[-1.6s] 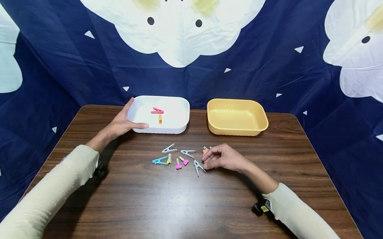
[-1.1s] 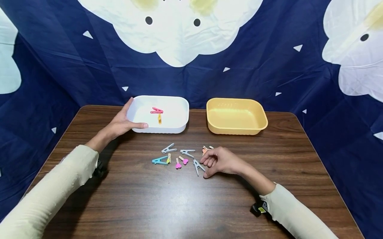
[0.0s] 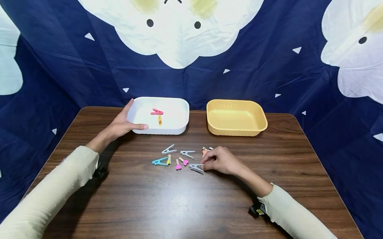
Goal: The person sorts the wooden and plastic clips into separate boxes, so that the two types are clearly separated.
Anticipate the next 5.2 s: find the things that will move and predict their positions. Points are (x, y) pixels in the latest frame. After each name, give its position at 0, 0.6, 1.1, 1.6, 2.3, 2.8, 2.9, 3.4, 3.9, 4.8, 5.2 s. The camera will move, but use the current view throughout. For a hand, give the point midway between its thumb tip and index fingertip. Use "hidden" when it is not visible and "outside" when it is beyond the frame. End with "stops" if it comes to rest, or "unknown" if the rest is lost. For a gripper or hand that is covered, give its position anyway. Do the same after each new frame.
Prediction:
grey plastic clothespin: (196, 168) (195, 160) (192, 153) (188, 147) (181, 142) (178, 136) (178, 134) (178, 126) (175, 119) (168, 108) (165, 106)
right hand: (197, 168) (195, 160) (191, 153) (188, 147) (180, 142) (178, 135) (178, 134) (177, 126) (175, 117) (168, 109) (165, 108)

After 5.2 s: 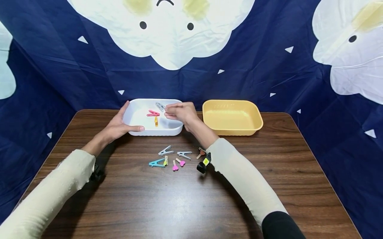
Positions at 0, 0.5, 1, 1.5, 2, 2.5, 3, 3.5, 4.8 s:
grey plastic clothespin: (160, 107) (162, 113) (158, 117) stops
right hand: (160, 109) (158, 108) (158, 110) (158, 114) (161, 119) (163, 126) (168, 132) (172, 140) (183, 153)

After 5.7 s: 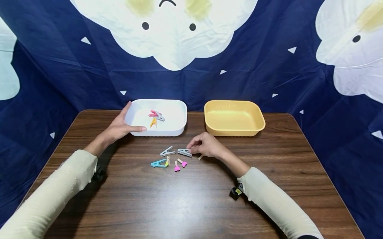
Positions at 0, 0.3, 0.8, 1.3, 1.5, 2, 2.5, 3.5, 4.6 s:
grey plastic clothespin: (184, 152) (184, 148) (179, 143) (175, 139) (174, 136) (170, 127) (169, 121) (162, 111) (162, 112)
right hand: (184, 151) (183, 148) (178, 143) (174, 139) (173, 136) (170, 130) (169, 123) (161, 114) (161, 104)

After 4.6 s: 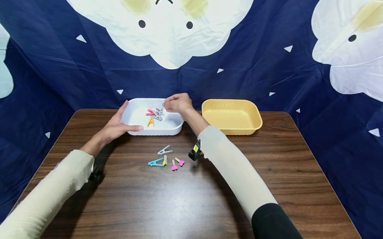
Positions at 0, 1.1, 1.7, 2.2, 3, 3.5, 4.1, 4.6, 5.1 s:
grey plastic clothespin: (160, 111) hidden (168, 115) stops
right hand: (158, 103) (159, 115) (162, 123) (164, 136) (167, 150) (166, 153) (164, 154) (165, 154) (163, 151)

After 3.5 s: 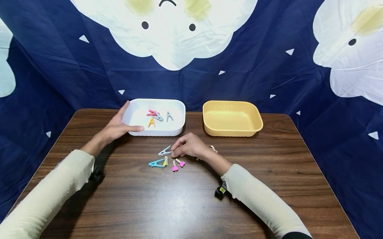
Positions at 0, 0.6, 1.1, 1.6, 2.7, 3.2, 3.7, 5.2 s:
grey plastic clothespin: (165, 151) (165, 152) (165, 152) (165, 149) (161, 130) (161, 119) (160, 113) (165, 123)
right hand: (167, 154) (165, 155) (166, 155) (164, 152) (162, 133) (161, 122) (160, 115) (158, 111)

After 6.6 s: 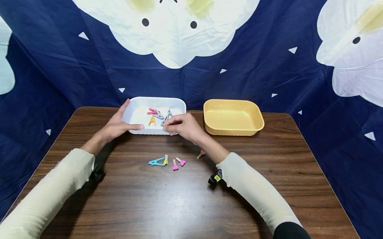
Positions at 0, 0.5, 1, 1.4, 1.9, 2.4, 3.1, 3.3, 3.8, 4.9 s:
turquoise plastic clothespin: (156, 162) (156, 162) (156, 162) (156, 162) (156, 162) (156, 163) (155, 158) (154, 156) (154, 153) (159, 143)
right hand: (158, 128) (153, 140) (152, 150) (155, 153) (155, 159) (154, 160) (154, 157) (154, 155) (153, 153) (159, 142)

